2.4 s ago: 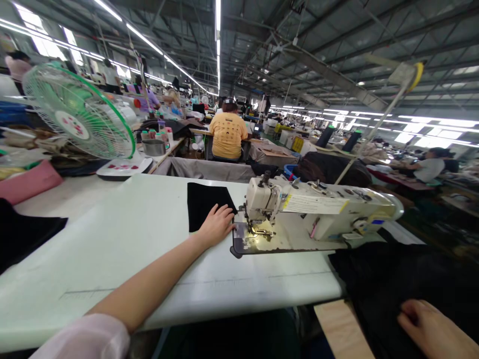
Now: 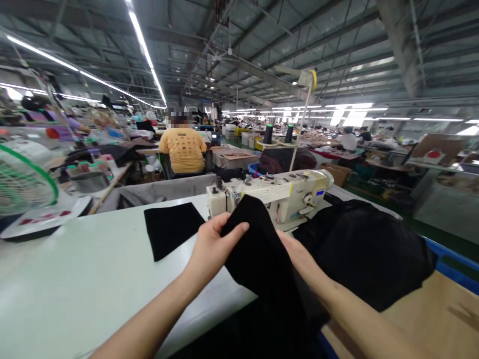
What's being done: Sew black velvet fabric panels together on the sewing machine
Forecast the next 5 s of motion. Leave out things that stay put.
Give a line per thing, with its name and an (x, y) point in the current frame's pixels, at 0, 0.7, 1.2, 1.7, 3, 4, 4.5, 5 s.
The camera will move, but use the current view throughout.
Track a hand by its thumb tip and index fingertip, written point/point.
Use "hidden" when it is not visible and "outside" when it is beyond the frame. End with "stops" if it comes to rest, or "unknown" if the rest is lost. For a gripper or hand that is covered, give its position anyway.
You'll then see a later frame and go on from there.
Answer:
black velvet panel: (260, 259) (196, 268) (209, 249) (213, 284) (208, 262) (219, 243) (234, 242) (211, 253)
left hand: (249, 225)/(244, 229) (195, 202)/(184, 211) unknown
right hand: (273, 236)/(264, 241) (265, 197)/(263, 199) (313, 258)/(320, 254) (256, 271)/(260, 280) (260, 239)/(259, 235) (260, 234)/(262, 232) (263, 231)/(266, 234) (255, 254)/(257, 247)

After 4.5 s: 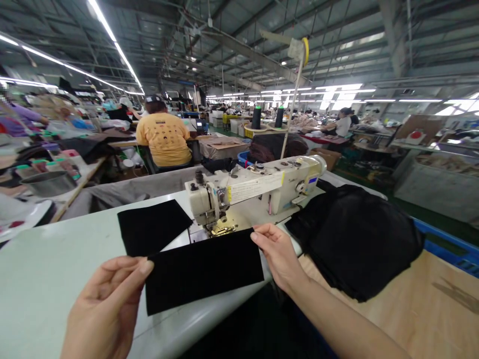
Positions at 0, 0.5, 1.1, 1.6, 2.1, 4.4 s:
black velvet panel: (204, 269) (159, 303) (169, 319) (178, 295) (170, 286) (139, 213)
left hand: (154, 268)/(132, 263) (111, 266)/(81, 270) (199, 246)/(197, 247) (205, 237)/(205, 234) (220, 309)/(228, 302) (203, 268)/(212, 253)
right hand: (251, 234)/(255, 236) (242, 262)/(244, 254) (237, 304)/(227, 312) (234, 301)/(227, 307) (237, 305)/(223, 308) (368, 218)/(360, 228)

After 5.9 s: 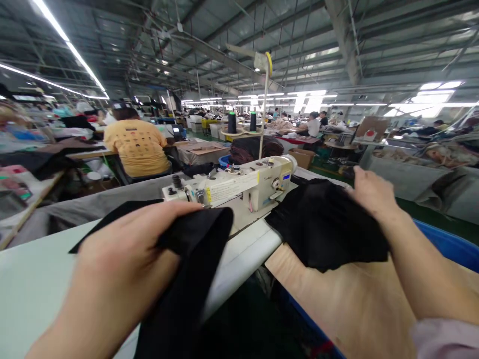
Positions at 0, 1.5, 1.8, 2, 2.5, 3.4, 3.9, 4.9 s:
black velvet panel: (187, 269) (162, 337) (181, 309) (180, 294) (190, 291) (181, 280) (174, 274) (124, 319)
right hand: (340, 184)/(345, 169) (249, 318)/(238, 329) (222, 280)/(241, 286) (214, 253)/(219, 255) (216, 247)/(219, 243) (226, 239)/(230, 237) (222, 240)/(228, 239) (209, 295)/(202, 294)

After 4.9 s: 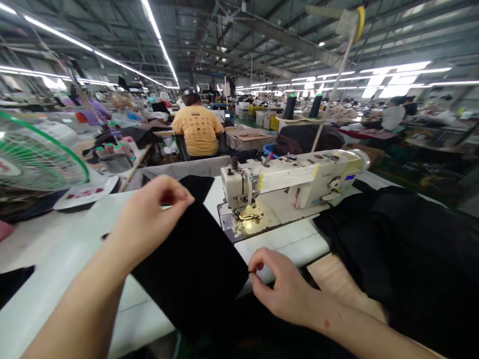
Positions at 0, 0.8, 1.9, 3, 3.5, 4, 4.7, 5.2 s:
black velvet panel: (193, 267) (216, 271) (210, 231) (199, 208) (179, 200) (179, 204) stops
black velvet panel: hidden hidden hidden hidden (408, 266) (444, 291) (303, 277) (269, 259)
black fabric panel with satin back: hidden hidden hidden hidden hidden hidden (353, 240) (376, 286)
left hand: (199, 206)/(193, 206) (231, 221)/(231, 217) (239, 259)/(247, 253) (222, 225)/(227, 215) (215, 214)/(214, 205) (227, 233)/(234, 223) (296, 304)/(289, 247) (244, 222)/(248, 224)
right hand: (257, 274)/(252, 272) (263, 278)/(257, 284) (252, 255)/(245, 256) unknown

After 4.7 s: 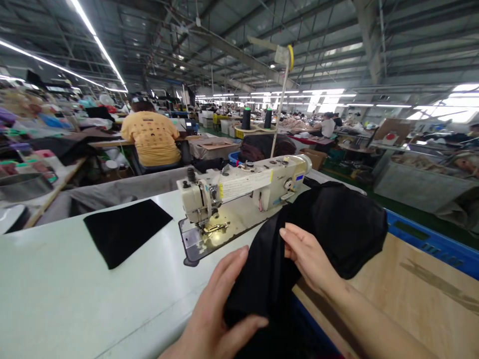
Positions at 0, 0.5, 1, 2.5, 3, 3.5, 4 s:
black velvet panel: (258, 279) (226, 271) (210, 295) (191, 314) (187, 293) (182, 293) (194, 267)
black fabric panel with satin back: (296, 234) (319, 269) (320, 243) stops
left hand: (254, 309)/(244, 254) (197, 238)/(205, 239) (232, 243)/(224, 273) unknown
right hand: (280, 228)/(278, 241) (322, 213)/(319, 217) (308, 234)/(300, 198) (238, 278)/(244, 286) (218, 254)/(221, 253) (218, 252)/(221, 245) (235, 234)/(237, 227)

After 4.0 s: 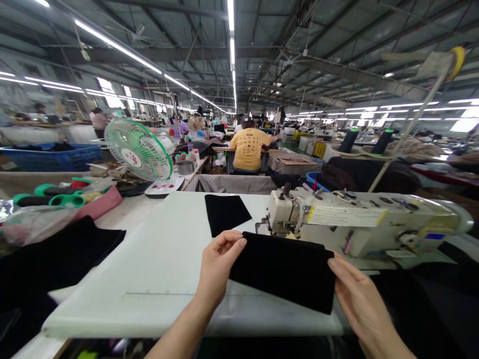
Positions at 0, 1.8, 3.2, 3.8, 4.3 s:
black velvet panel: (283, 270) (264, 271) (251, 295) (253, 294) (254, 291)
left hand: (245, 241)/(241, 241) (240, 219)/(230, 219) (270, 243)/(272, 246) stops
right hand: (328, 261)/(326, 254) (315, 309)/(316, 300) (298, 322)/(291, 324) (300, 322)/(294, 323) (300, 322)/(295, 324)

